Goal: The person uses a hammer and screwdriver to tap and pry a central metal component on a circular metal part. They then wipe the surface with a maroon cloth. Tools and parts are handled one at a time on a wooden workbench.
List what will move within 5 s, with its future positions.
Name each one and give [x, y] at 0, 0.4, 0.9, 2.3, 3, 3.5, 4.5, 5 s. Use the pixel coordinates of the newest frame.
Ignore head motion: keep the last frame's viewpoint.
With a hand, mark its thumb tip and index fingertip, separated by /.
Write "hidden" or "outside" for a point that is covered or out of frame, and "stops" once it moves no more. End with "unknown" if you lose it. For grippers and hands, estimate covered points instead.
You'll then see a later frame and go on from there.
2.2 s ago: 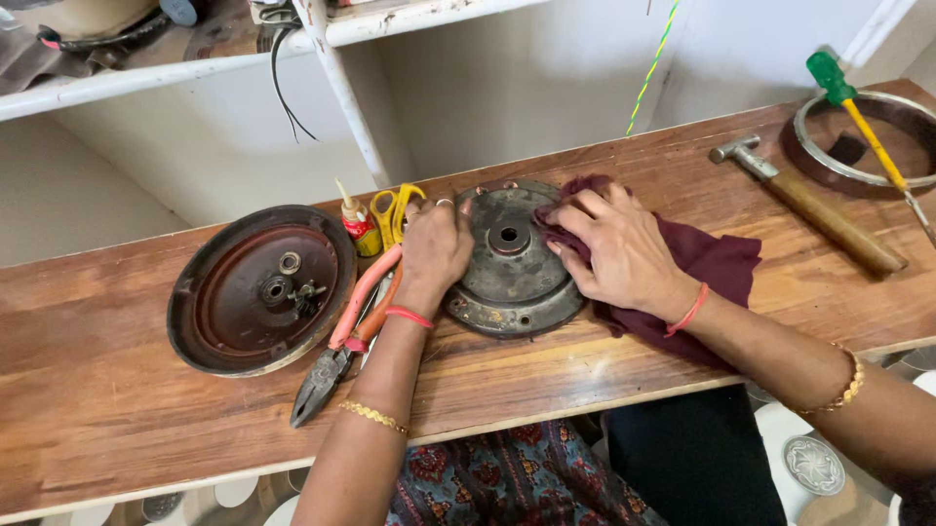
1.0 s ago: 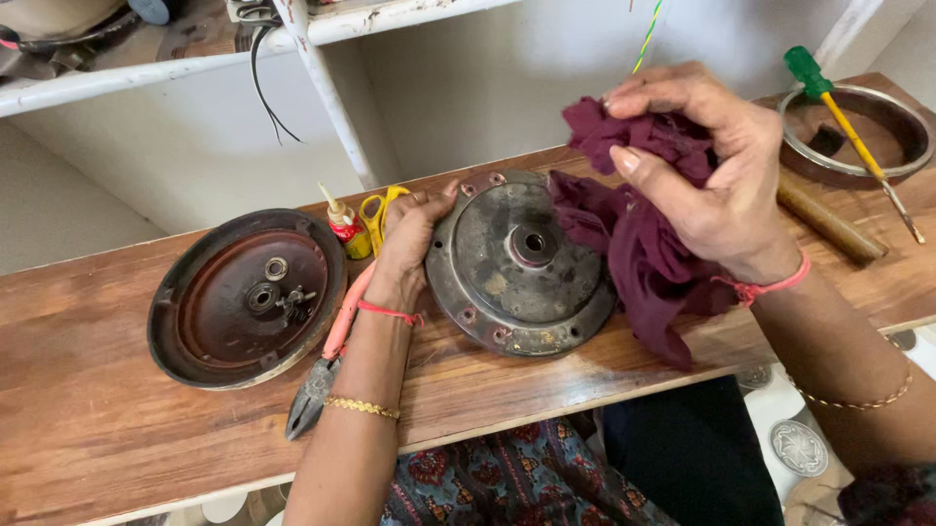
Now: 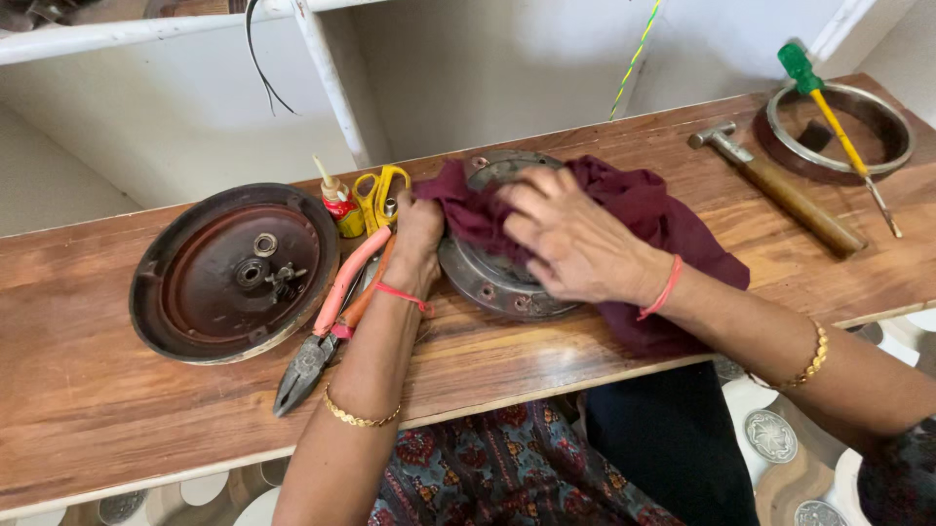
maroon cloth: [643, 226] [663, 237] [644, 258] [705, 222] [704, 215] [704, 193] [703, 204] [679, 174]
left hand: [443, 196]/[444, 185] [447, 187]/[455, 191] [457, 185]/[460, 198] [484, 189]/[473, 175] [474, 185]/[468, 192] [475, 182]/[468, 185] [481, 191]/[473, 193] [479, 186]/[471, 198]
right hand: [533, 265]/[515, 230] [561, 298]/[552, 266] [610, 227]/[605, 179] [582, 260]/[564, 237] [593, 263]/[570, 240] [586, 212]/[569, 194] [581, 232]/[563, 220] [572, 217]/[551, 205]

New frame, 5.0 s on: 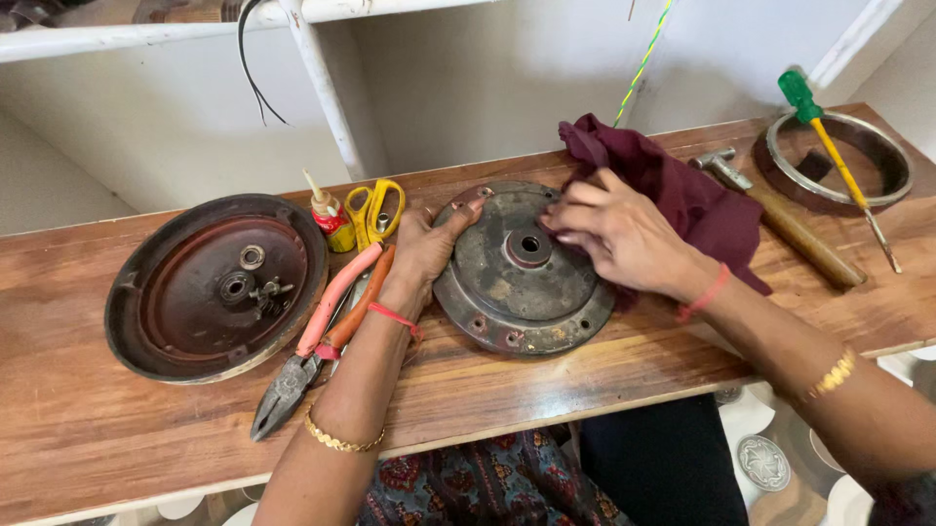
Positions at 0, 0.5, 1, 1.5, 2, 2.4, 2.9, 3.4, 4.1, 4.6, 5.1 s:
maroon cloth: [680, 202] [655, 187] [684, 245] [663, 278] [705, 258] [705, 261] [671, 282] [693, 292] [650, 256] [659, 251] [675, 267]
grey round metal cover with central hub: [522, 267] [525, 267] [519, 268] [516, 261] [520, 262] [520, 258] [518, 255] [530, 259] [530, 256] [526, 250] [525, 246]
left hand: [477, 207]/[469, 218] [479, 205]/[471, 212] [477, 205]/[472, 216] [477, 206]/[475, 201] [479, 209]/[473, 207] [474, 201]/[469, 208] [473, 202]/[466, 208] [448, 195]/[455, 223] [440, 198]/[453, 205] [437, 205]/[455, 211] [433, 192]/[457, 213]
right hand: [571, 242]/[551, 229] [516, 207]/[498, 203] [566, 300]/[554, 280] [508, 323]/[490, 289] [574, 250]/[565, 247] [572, 257]/[564, 245] [516, 301]/[502, 273] [542, 325]/[527, 289] [502, 281]/[472, 238] [516, 284]/[488, 267] [536, 309]/[507, 285]

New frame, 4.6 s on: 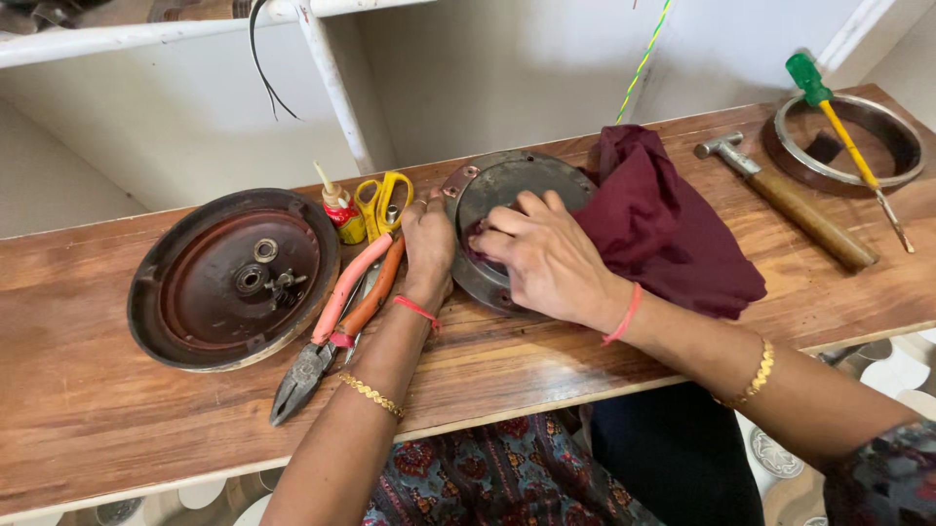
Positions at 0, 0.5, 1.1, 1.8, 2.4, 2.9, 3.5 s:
maroon cloth: [658, 231] [673, 245] [655, 284] [657, 265] [677, 222] [683, 218] [655, 216]
left hand: [437, 189]/[455, 195] [433, 176]/[457, 198] [458, 176]/[463, 184] stops
right hand: [514, 266]/[486, 249] [534, 290]/[506, 266] [554, 242]/[539, 192] [588, 208]/[608, 192] [599, 265]/[595, 243] [558, 216]/[573, 205] [529, 238]/[508, 206]

